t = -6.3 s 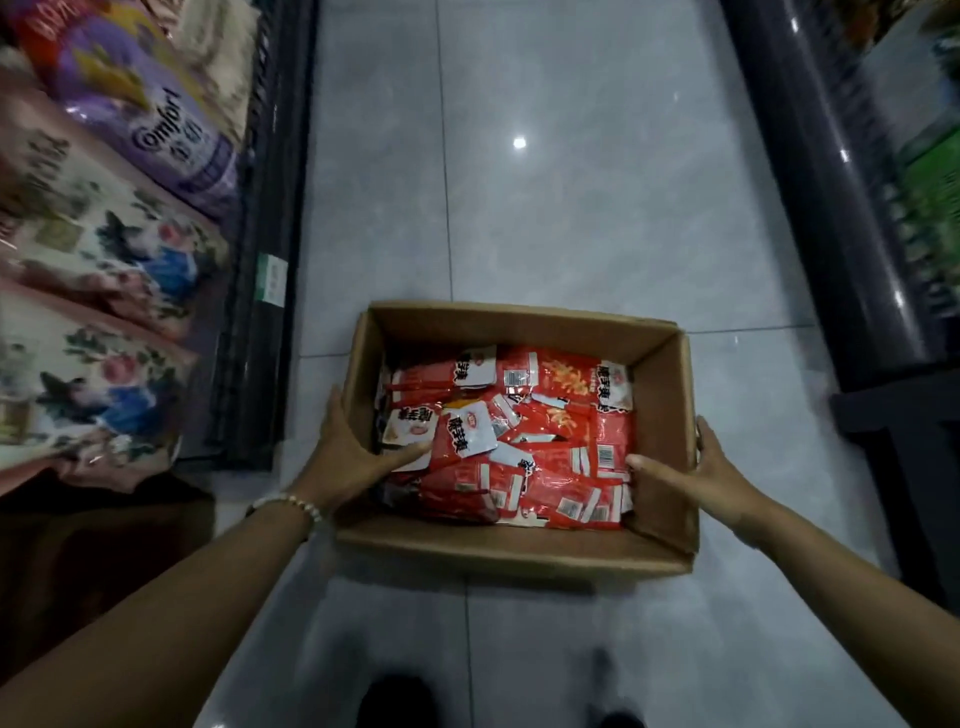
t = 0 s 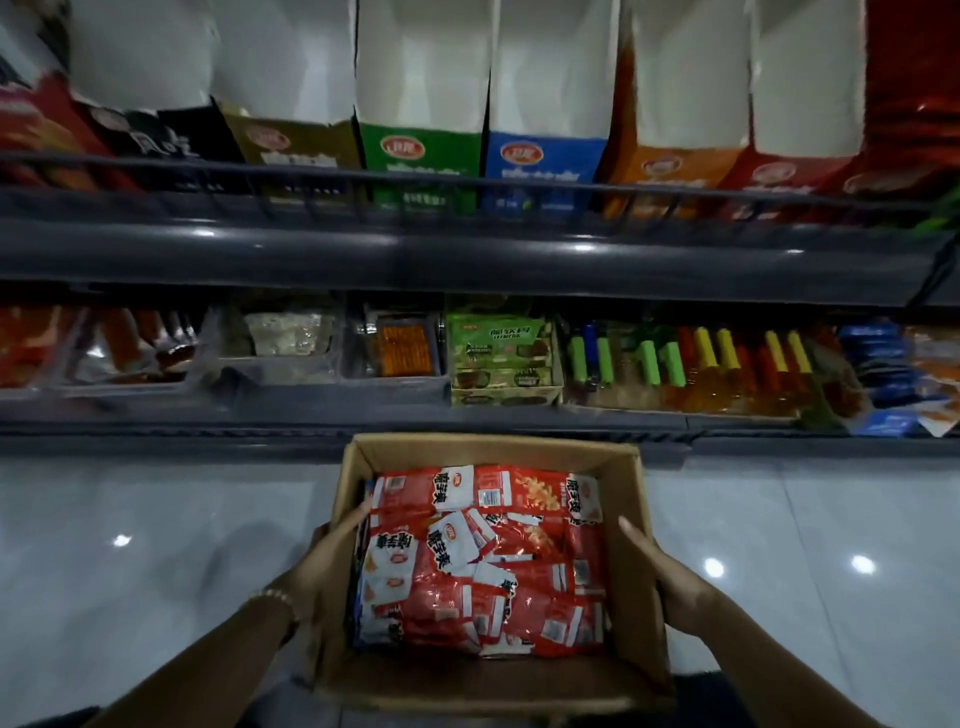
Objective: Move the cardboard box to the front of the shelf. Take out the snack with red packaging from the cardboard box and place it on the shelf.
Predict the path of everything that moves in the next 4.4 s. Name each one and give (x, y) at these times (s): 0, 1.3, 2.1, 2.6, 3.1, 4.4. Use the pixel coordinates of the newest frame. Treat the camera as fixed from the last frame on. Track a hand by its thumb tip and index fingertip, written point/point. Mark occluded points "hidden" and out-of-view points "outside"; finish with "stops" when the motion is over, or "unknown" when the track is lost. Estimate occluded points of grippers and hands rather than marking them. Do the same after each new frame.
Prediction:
bunch of red snack packets: hidden hidden (517, 614) (529, 576) (529, 526) outside
left hand: (375, 503)/(392, 517) (436, 545)/(406, 515) (459, 582)/(443, 567) (454, 561)/(447, 559) (508, 524)/(515, 521) outside
right hand: (615, 526)/(595, 522) (548, 556)/(563, 532) (522, 613)/(531, 592) (547, 584)/(559, 591) (544, 526)/(532, 519) unknown

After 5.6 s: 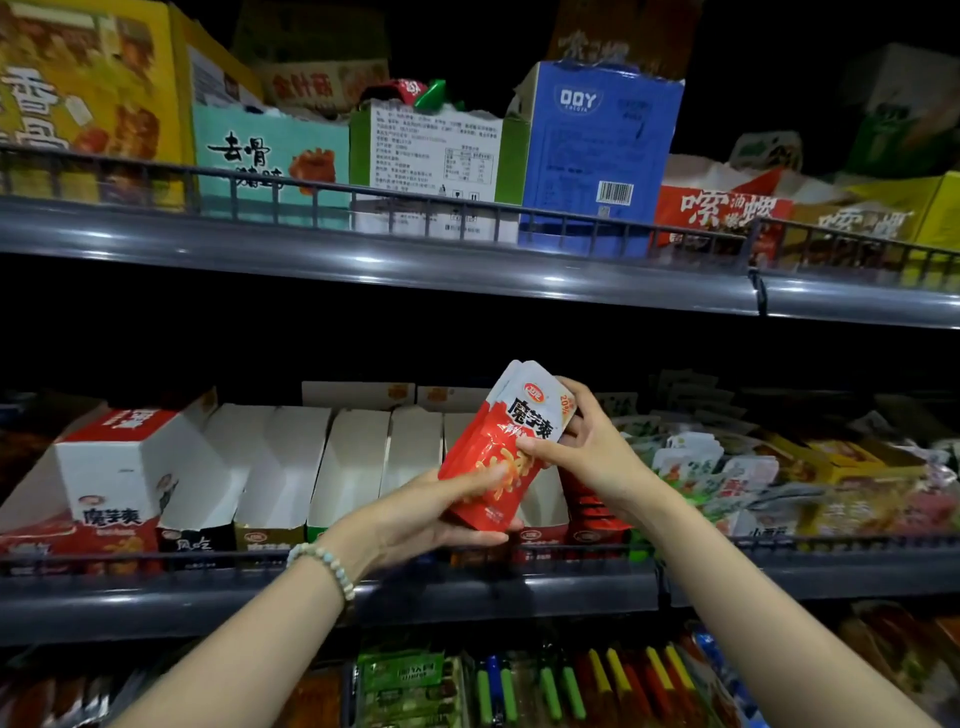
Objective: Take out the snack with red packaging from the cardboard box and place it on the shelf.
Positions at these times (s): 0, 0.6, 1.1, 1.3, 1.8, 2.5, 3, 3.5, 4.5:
bunch of red snack packets: (507, 446) (537, 427) (528, 426) (517, 437) (516, 447) stops
left hand: (506, 466)/(509, 475) (490, 417)/(485, 407) (515, 477)/(496, 420) (512, 478)/(496, 418) (516, 475)/(494, 423) (457, 636)/(428, 573) outside outside outside
right hand: (519, 449)/(537, 385) (551, 433)/(564, 395) (530, 429)/(535, 368) (517, 437)/(513, 378) (516, 426)/(512, 381) (504, 621)/(515, 528) outside outside outside

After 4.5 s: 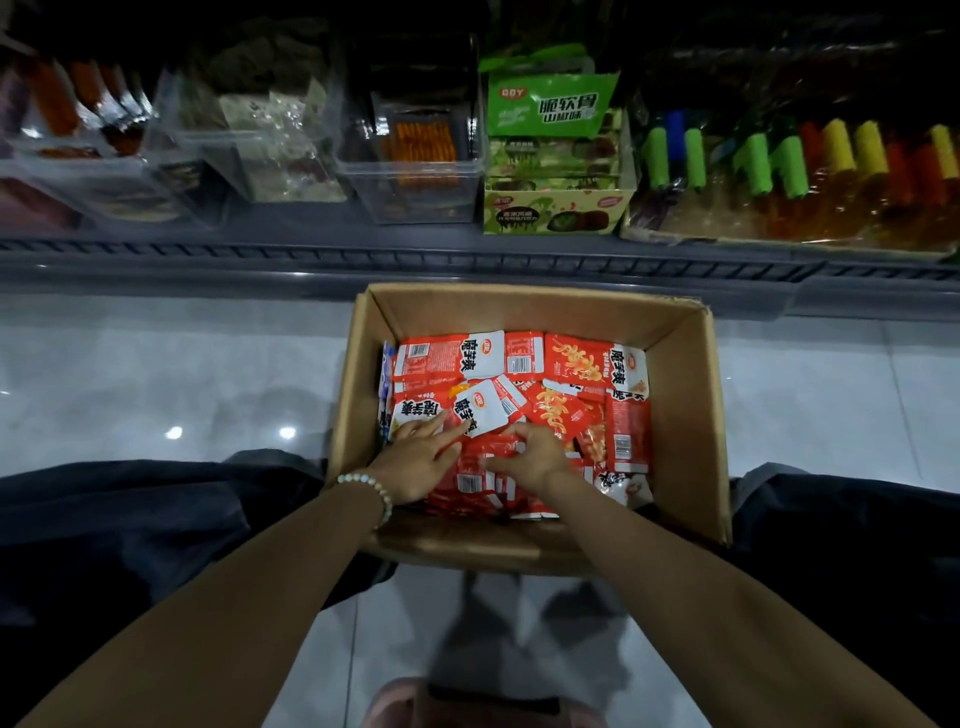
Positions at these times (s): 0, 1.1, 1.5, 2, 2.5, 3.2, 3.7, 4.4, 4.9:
bunch of red snack packets: (487, 462) (603, 214) (623, 235) (607, 265) (714, 251) hidden hidden hidden outside
left hand: (462, 442)/(469, 417) (583, 228)/(592, 232) (644, 185)/(607, 190) (627, 206)/(620, 206) (821, 168)/(740, 263) unknown
right hand: (475, 459)/(485, 441) (634, 309)/(626, 262) (701, 230)/(640, 225) (643, 251)/(644, 182) outside unknown

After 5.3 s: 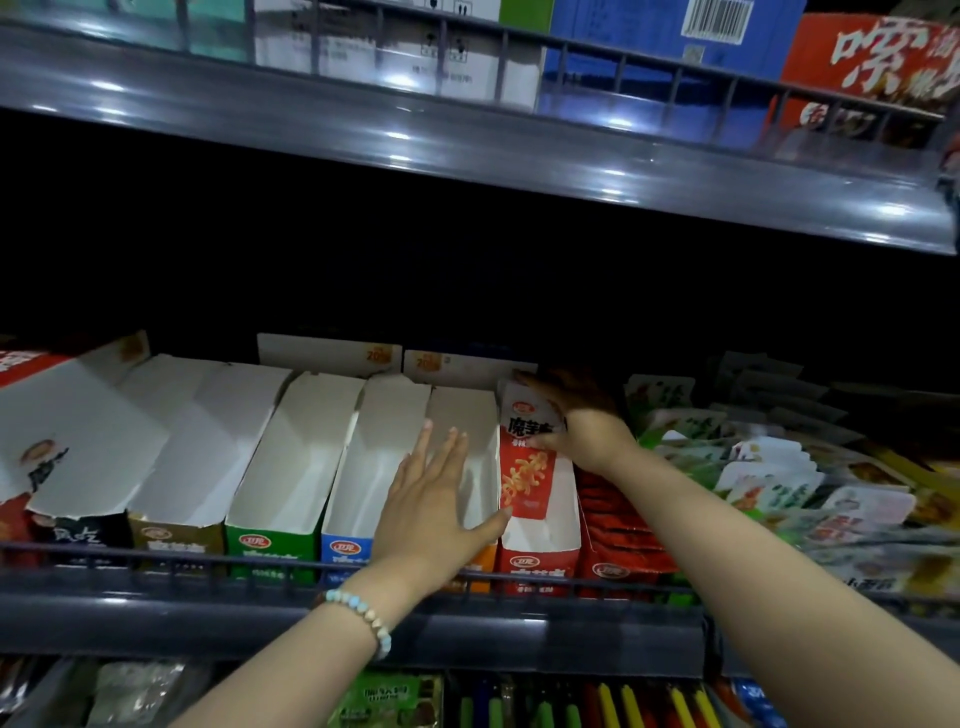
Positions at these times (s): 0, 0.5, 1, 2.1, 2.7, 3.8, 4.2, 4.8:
left hand: (516, 494)/(464, 413) (506, 549)/(462, 462) outside outside outside outside outside outside
right hand: (527, 436)/(523, 365) (555, 471)/(572, 399) outside outside outside outside outside outside

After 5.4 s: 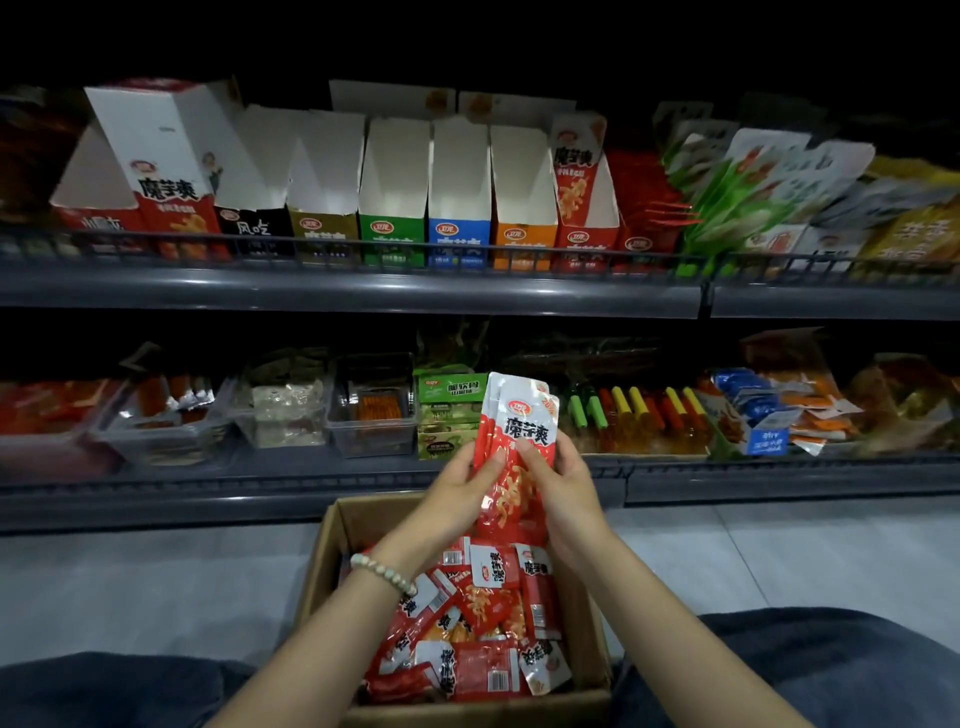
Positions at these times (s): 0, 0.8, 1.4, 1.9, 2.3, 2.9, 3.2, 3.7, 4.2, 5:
bunch of red snack packets: (513, 455) (533, 243) (586, 177) (630, 108) (580, 170) (572, 193) (574, 194) (574, 194) (574, 194) hidden
left hand: (504, 451)/(511, 443) (530, 232)/(521, 210) (586, 152)/(575, 158) (569, 172)/(510, 127) (568, 200)/(497, 138) (569, 197)/(505, 141) (562, 193)/(507, 141) (520, 381)/(476, 343) (424, 539)/(393, 518) (477, 574)/(471, 554)
right hand: (518, 438)/(521, 423) (539, 198)/(555, 139) (596, 166)/(601, 81) (638, 105)/(670, 40) (584, 162)/(599, 121) (576, 173)/(589, 136) (598, 154)/(612, 92) (562, 375)/(559, 318) (499, 528)/(512, 512) (497, 556)/(499, 556)

